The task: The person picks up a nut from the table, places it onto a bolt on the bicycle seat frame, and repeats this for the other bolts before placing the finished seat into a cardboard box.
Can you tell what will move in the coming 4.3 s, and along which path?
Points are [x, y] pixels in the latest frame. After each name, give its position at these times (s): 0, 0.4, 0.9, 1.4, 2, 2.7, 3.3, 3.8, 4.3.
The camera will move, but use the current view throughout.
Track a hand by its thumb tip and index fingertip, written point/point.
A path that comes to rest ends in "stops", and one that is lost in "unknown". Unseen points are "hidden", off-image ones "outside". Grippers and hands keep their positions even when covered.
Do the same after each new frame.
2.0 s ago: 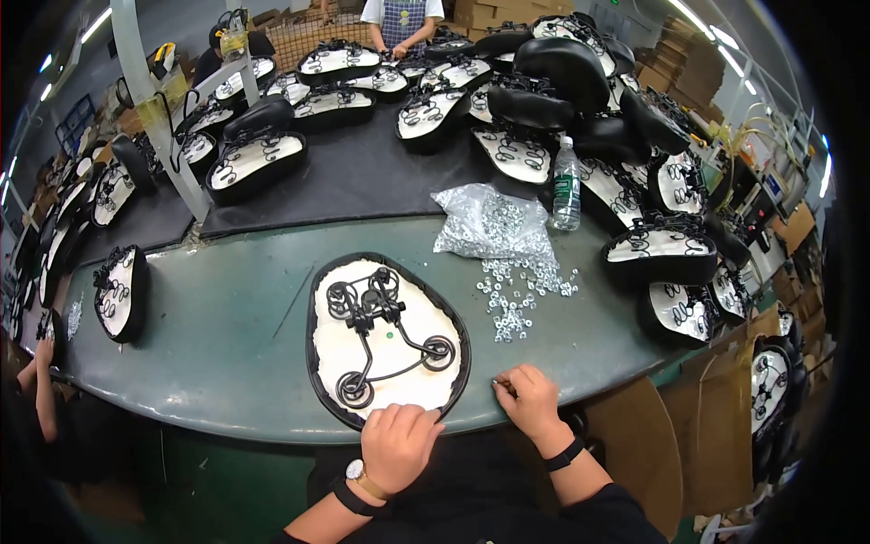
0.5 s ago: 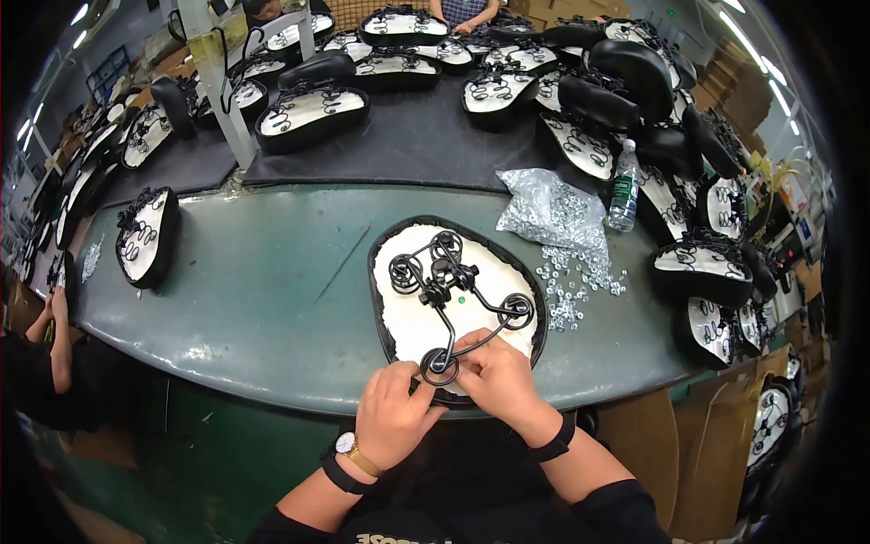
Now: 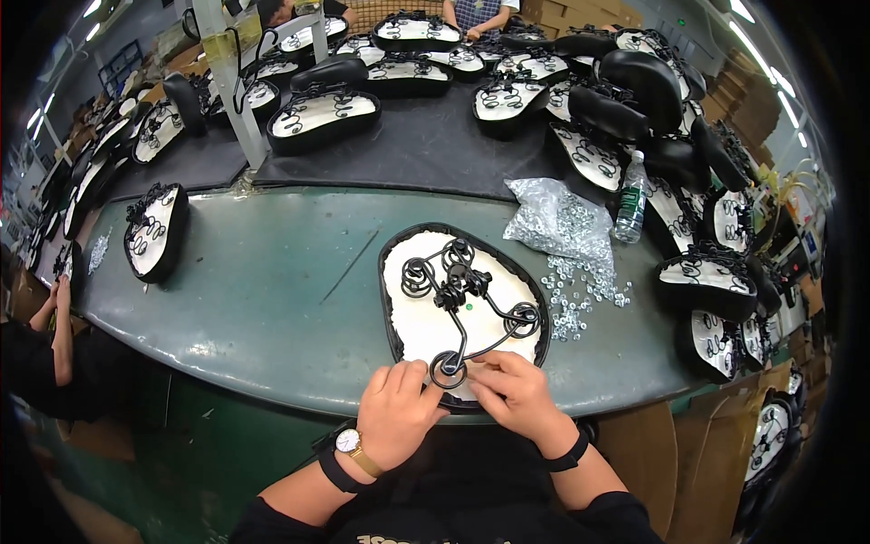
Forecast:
bicycle seat with white underside and black springs: [462, 313] [463, 312] [460, 314] [463, 314] [463, 312] [434, 330] [450, 316] [454, 312] [444, 307]
small silver nut: hidden hidden hidden hidden hidden [554, 334] [556, 358] [452, 362] hidden
left hand: [438, 412]/[450, 370] [442, 406]/[449, 368] [441, 409]/[447, 366] [436, 412]/[441, 363] [415, 403]/[428, 370] [463, 409]/[458, 393] [412, 403]/[403, 394] [429, 399]/[429, 365] [432, 395]/[438, 368]
right hand: [474, 383]/[469, 366] [446, 403]/[454, 372] [446, 413]/[456, 373] [445, 412]/[458, 374] [446, 405]/[455, 372] [552, 356]/[559, 331] [556, 364]/[560, 355] [458, 368]/[461, 359] [466, 358]/[466, 344]

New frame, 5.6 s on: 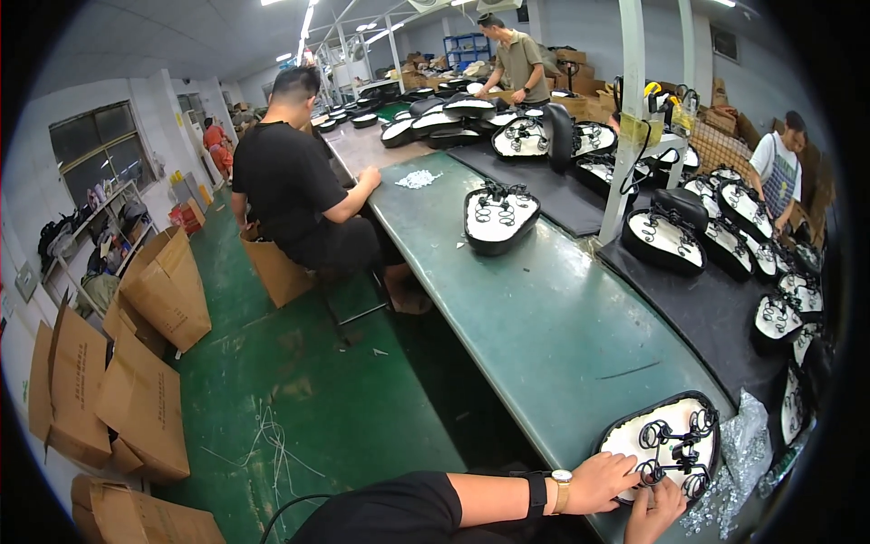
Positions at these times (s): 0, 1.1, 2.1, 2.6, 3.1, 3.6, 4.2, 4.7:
bicycle seat with white underside and black springs: [662, 446] [660, 450] [661, 452] [660, 451] [661, 452] [658, 450] [659, 457] [660, 471]
small silver nut: hidden hidden hidden hidden hidden hidden [683, 534] [655, 538]
left hand: [610, 503]/[635, 478] [603, 498]/[634, 472] [607, 495]/[631, 474] [603, 497]/[634, 467] [602, 496]/[636, 466] [598, 497]/[631, 462] [569, 470]/[585, 462] outside
right hand: [644, 486]/[657, 481] [608, 500]/[635, 483] [605, 496]/[637, 472] [609, 499]/[639, 482] [609, 501]/[634, 484] [612, 499]/[631, 481] outside/[681, 532] outside/[659, 536]

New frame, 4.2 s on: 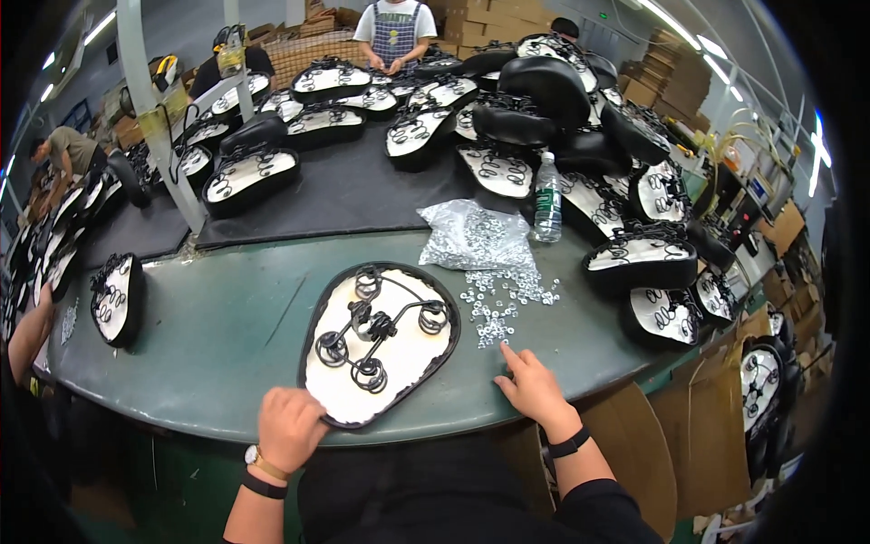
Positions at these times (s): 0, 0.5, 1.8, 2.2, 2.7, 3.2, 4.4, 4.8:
bicycle seat with white underside and black springs: [378, 343] [391, 352] [408, 342] stops
small silver nut: [502, 343] [482, 371] [392, 404] [401, 385] hidden hidden hidden hidden
left hand: [328, 428]/[323, 415] [437, 448]/[427, 445] [386, 410]/[385, 399] [390, 390]/[390, 384] [396, 380]/[395, 376] [400, 382]/[401, 377] [441, 444]/[403, 394] [443, 440]/[402, 391]
right hand: [495, 378]/[497, 345] [484, 380]/[482, 367] [426, 413]/[424, 402] [427, 402]/[423, 394] [427, 400]/[425, 393] [427, 399]/[424, 395] [425, 403]/[415, 388] [421, 404]/[420, 399]

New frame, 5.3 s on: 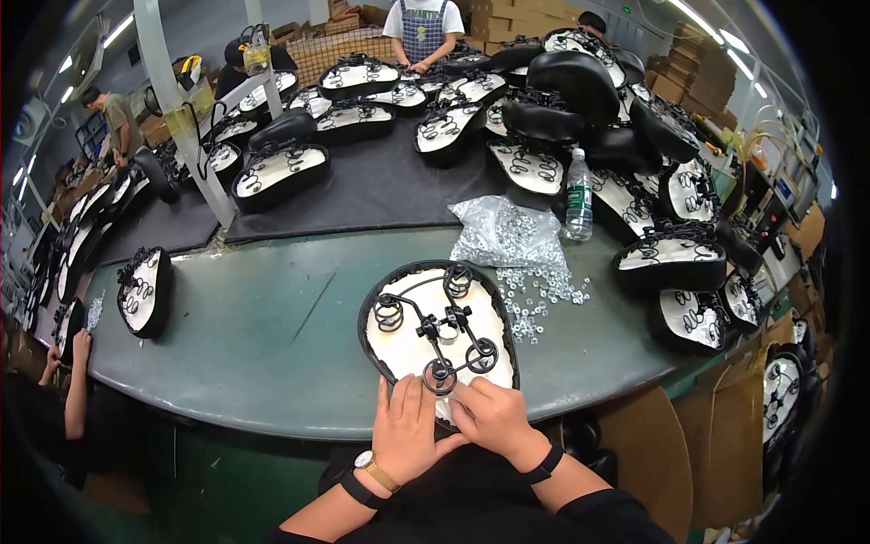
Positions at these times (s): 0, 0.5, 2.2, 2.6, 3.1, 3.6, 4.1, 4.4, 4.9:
bicycle seat with white underside and black springs: [438, 339] [439, 339] [606, 528] hidden hidden hidden hidden hidden hidden
bicycle seat with white underside and black springs: [280, 175] [280, 175] [280, 175] [280, 175] [280, 175] [289, 186] [389, 332] [409, 347] [420, 341]
left hand: [467, 437]/[428, 378] [462, 437]/[427, 379] [451, 442]/[453, 441] [451, 439]/[448, 437] [292, 226]/[272, 196] [297, 225]/[292, 216] [436, 410]/[439, 393] [404, 446]/[397, 426] [463, 428]/[462, 413]
right hand: [456, 398]/[456, 396] [452, 404]/[449, 392] [622, 535]/[612, 531] [656, 445]/[654, 441] [486, 408]/[477, 402] [482, 404]/[475, 397] [474, 381]/[483, 347] [476, 386]/[483, 351] [509, 360]/[512, 341]

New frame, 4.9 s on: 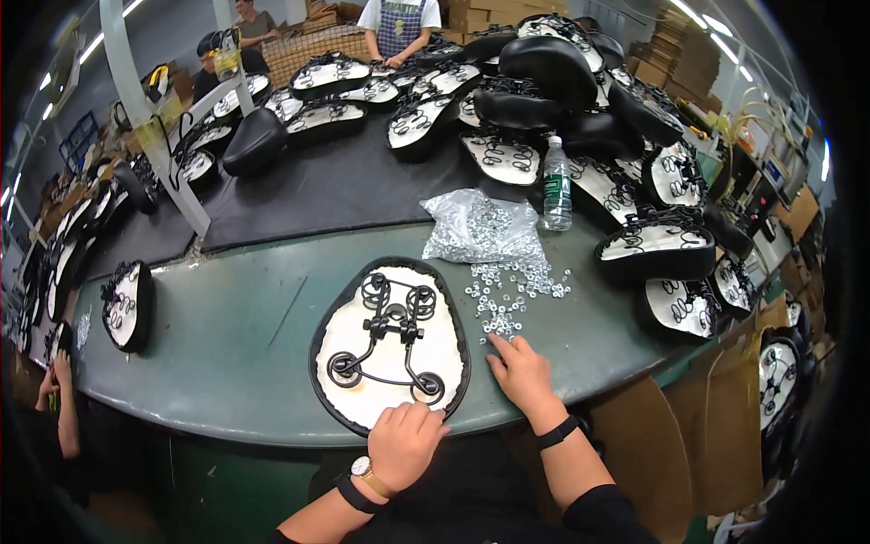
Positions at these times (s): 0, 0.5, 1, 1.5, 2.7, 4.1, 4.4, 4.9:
bicycle seat with white underside and black springs: [390, 345] [388, 344] [363, 336] [371, 354] stops
small silver nut: [489, 336] [488, 363] [490, 364] [414, 393] [404, 393] [405, 381] [409, 381] hidden
left hand: [443, 431]/[441, 416] [428, 436]/[415, 407] [363, 425]/[363, 414] [370, 421]/[352, 426] [403, 434]/[392, 408] [400, 434]/[380, 407] [399, 435]/[379, 401] [402, 434]/[389, 400]
right hand: [490, 359]/[492, 339] [493, 366]/[496, 361] [493, 366]/[495, 360] [419, 395]/[416, 390] [409, 395]/[401, 386] [410, 381]/[410, 373] [413, 383]/[413, 377] [407, 395]/[402, 390]

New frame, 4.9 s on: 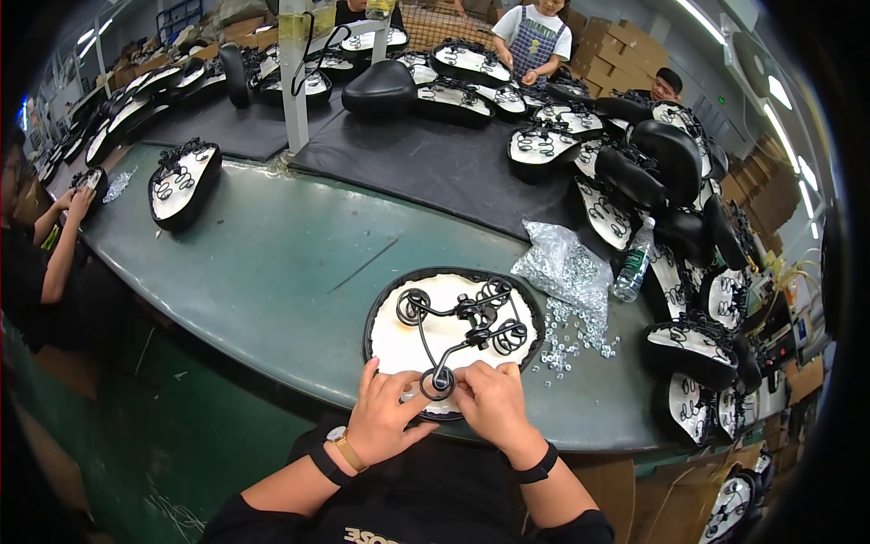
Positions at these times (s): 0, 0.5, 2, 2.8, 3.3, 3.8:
bicycle seat with white underside and black springs: [453, 340] [450, 338] [450, 311] stops
left hand: [429, 424]/[437, 388] [420, 417]/[427, 383] [406, 390]/[413, 346] [399, 389]/[405, 345] stops
right hand: [453, 389]/[452, 383] [447, 386]/[446, 378] [410, 392]/[424, 355] [406, 390]/[422, 354] [398, 390]/[421, 349] [403, 392]/[420, 357]

